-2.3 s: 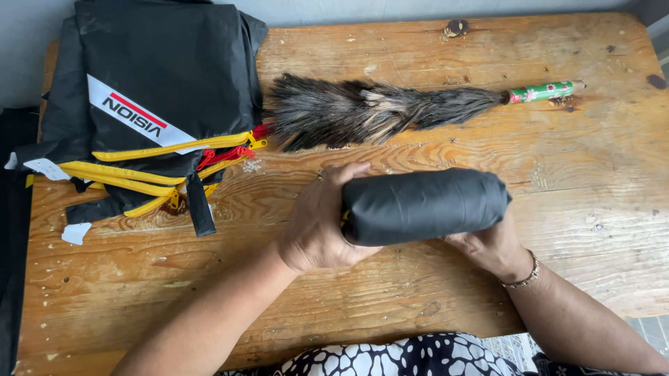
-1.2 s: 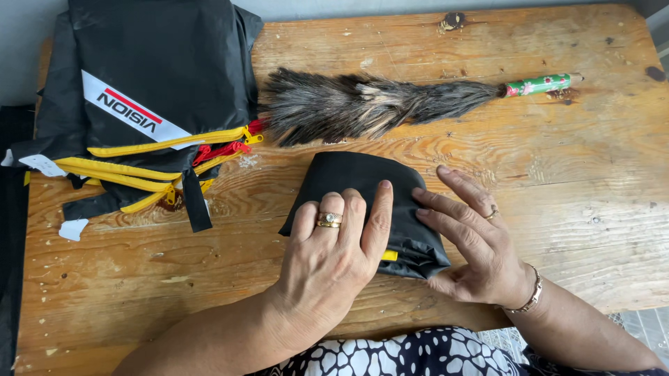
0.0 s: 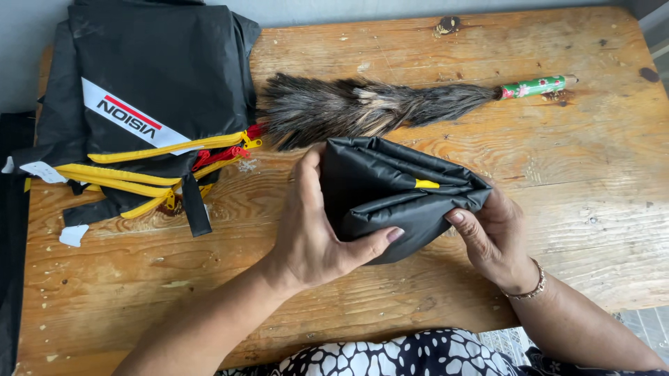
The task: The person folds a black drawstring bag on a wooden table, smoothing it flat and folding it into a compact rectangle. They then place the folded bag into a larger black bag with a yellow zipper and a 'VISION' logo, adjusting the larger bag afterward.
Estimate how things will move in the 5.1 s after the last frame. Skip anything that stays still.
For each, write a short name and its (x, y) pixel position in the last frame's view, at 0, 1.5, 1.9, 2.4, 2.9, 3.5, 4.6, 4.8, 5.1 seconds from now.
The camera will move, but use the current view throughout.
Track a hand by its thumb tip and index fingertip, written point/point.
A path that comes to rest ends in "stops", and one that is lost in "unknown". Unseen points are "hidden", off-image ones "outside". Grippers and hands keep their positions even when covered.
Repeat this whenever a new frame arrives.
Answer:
folded black fabric bag with yellow strip: (399, 198) (394, 239) (387, 241) (378, 234) (382, 204) (410, 217) (410, 186) (410, 189) (409, 192)
left hand: (392, 236)/(333, 146) (381, 204)/(349, 187) (364, 177)/(350, 142) (357, 178)/(356, 180) (333, 163)/(331, 160) (374, 268)/(345, 238) (382, 206)/(388, 177) (382, 206)/(351, 163) (405, 213)/(417, 194)
right hand: (456, 211)/(450, 195) (439, 206)/(443, 192) (418, 220)/(421, 187) (396, 256)/(399, 182) (413, 219)/(460, 141) (437, 258)/(439, 184) (408, 227)/(420, 168) stops

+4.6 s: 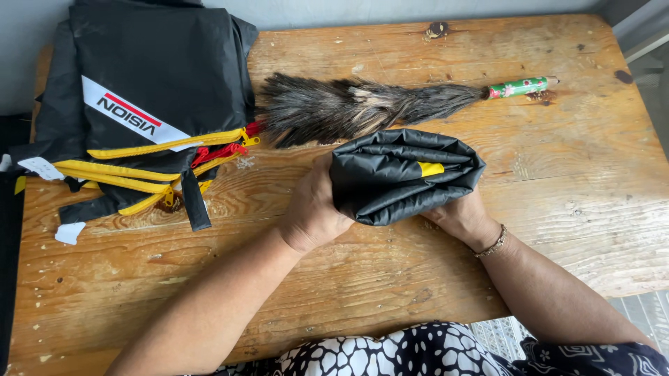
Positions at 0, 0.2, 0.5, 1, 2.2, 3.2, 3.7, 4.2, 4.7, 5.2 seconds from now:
folded black fabric bag with yellow strip: (406, 178) (405, 181) (405, 182) (407, 203) (380, 207) (368, 211) (369, 213) (375, 213) stops
left hand: (380, 196)/(385, 168) (380, 197)/(349, 157) (402, 199)/(414, 180) (364, 202)/(356, 159) (369, 173)/(339, 201) (405, 270)/(388, 170) (395, 271)/(396, 175) (376, 274)/(394, 184) (385, 214)/(334, 147) (386, 207)/(363, 138)
right hand: (405, 218)/(415, 162) (404, 218)/(414, 162) (403, 218)/(415, 165) (393, 218)/(407, 168) (404, 212)/(417, 145) (412, 212)/(401, 170) (390, 237)/(392, 168) (392, 229)/(399, 165) (404, 192)/(417, 168) (394, 250)/(412, 161)

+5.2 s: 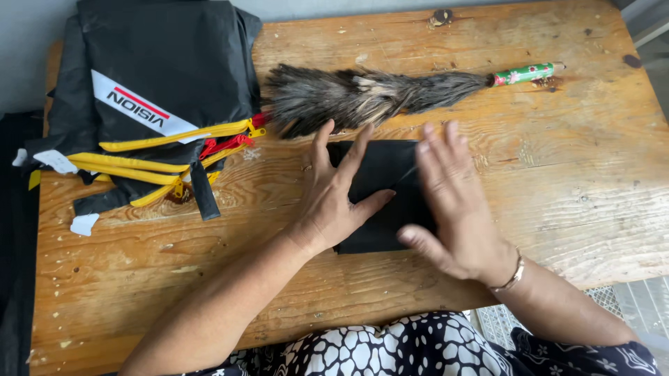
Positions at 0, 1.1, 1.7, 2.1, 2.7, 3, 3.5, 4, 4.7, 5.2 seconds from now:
folded black fabric bag with yellow strip: (384, 196) (380, 195) (390, 203) (381, 209) (365, 169) (366, 174) (367, 176) (366, 189) (352, 155) (372, 170)
left hand: (393, 195)/(370, 126) (225, 141)/(220, 118) (235, 135)/(233, 130) (236, 129)/(237, 133) (332, 142)/(285, 105) (329, 135)/(268, 106) (330, 140)/(315, 119) (287, 128)/(275, 127) (254, 119)/(236, 123) (307, 142)/(248, 103)
right hand: (402, 235)/(419, 147) (380, 257)/(390, 159) (399, 238)/(433, 149) (448, 259)/(444, 242) (432, 258)/(437, 239) (442, 265)/(438, 252) (452, 270)/(446, 250) (451, 287)/(439, 234) (462, 213)/(450, 178) (467, 200)/(488, 205)

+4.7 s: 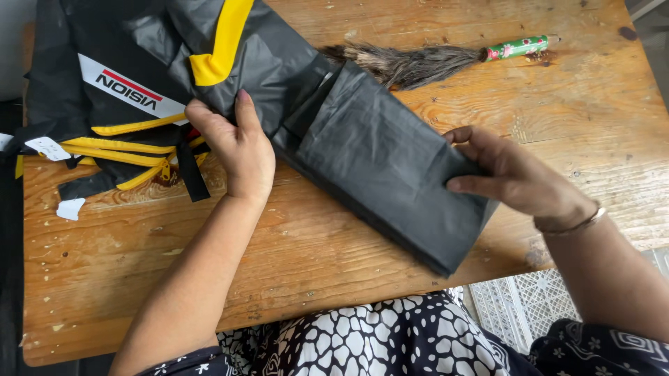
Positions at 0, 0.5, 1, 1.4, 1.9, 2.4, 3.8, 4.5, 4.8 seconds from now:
folded black fabric bag with yellow strip: (340, 131) (362, 148) (359, 162) (367, 170) (374, 171) (369, 175) (376, 176) (385, 170) (391, 176)
left hand: (238, 95)/(219, 100) (292, 117)/(228, 75) (395, 155)/(382, 114) (409, 162)/(390, 122) (431, 193)/(439, 145) (429, 196)/(429, 147) (388, 186)/(396, 127) (330, 180)/(290, 138) (330, 179)/(293, 147)
right hand: (451, 187)/(439, 152) (457, 175)/(478, 180) (459, 160)/(453, 144) (492, 158)/(495, 134) (516, 132)/(506, 120) (489, 141)/(524, 137) (391, 209)/(402, 154) (374, 229)/(365, 187) (336, 253)/(353, 197)

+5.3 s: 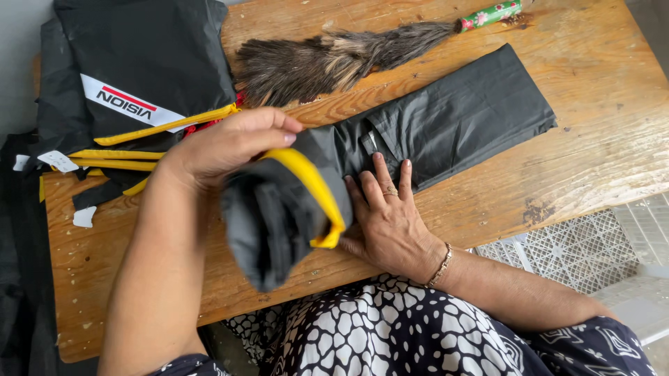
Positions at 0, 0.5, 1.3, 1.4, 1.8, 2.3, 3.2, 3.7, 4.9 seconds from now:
folded black fabric bag with yellow strip: (382, 151) (422, 144) (425, 133) (427, 132) (422, 129) (417, 125) (418, 123) (401, 128) (377, 129)
left hand: (288, 140)/(302, 130) (385, 149)/(360, 92) (420, 145)/(384, 84) (417, 131)/(371, 75) (357, 142)/(348, 120) (413, 166)/(374, 102) (428, 179)/(403, 108) (398, 194)/(381, 122) (390, 161)/(366, 113)
right hand: (333, 241)/(348, 180) (357, 244)/(373, 215) (348, 258)/(367, 234) (350, 254)/(373, 237) (360, 212)/(348, 206) (379, 198)/(391, 217) (440, 158)/(439, 124) (393, 155)/(410, 102) (421, 170)/(428, 104)

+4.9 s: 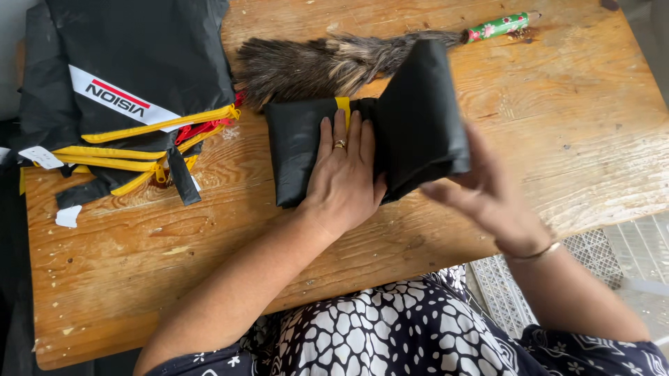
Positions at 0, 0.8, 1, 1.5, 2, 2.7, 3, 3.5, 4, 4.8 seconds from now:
folded black fabric bag with yellow strip: (378, 141) (378, 142) (388, 139) (393, 134) (392, 131) (392, 132) (379, 134) (347, 149) (347, 144) (334, 154)
left hand: (390, 173)/(367, 123) (374, 216)/(378, 130) (375, 202)/(383, 137) (353, 208)/(380, 125) (350, 188)/(369, 137) (366, 179)/(389, 145) (369, 179)/(384, 145) (401, 197)/(395, 133) (343, 215)/(373, 130) (321, 114)/(271, 98)
right hand: (423, 187)/(432, 120) (441, 146)/(439, 132) (438, 151)/(455, 126) (436, 153)/(448, 125) (435, 155)/(455, 130) (413, 155)/(442, 129) (412, 163)/(415, 160) (381, 187)/(369, 165) (372, 200)/(362, 174) (358, 205)/(343, 178)

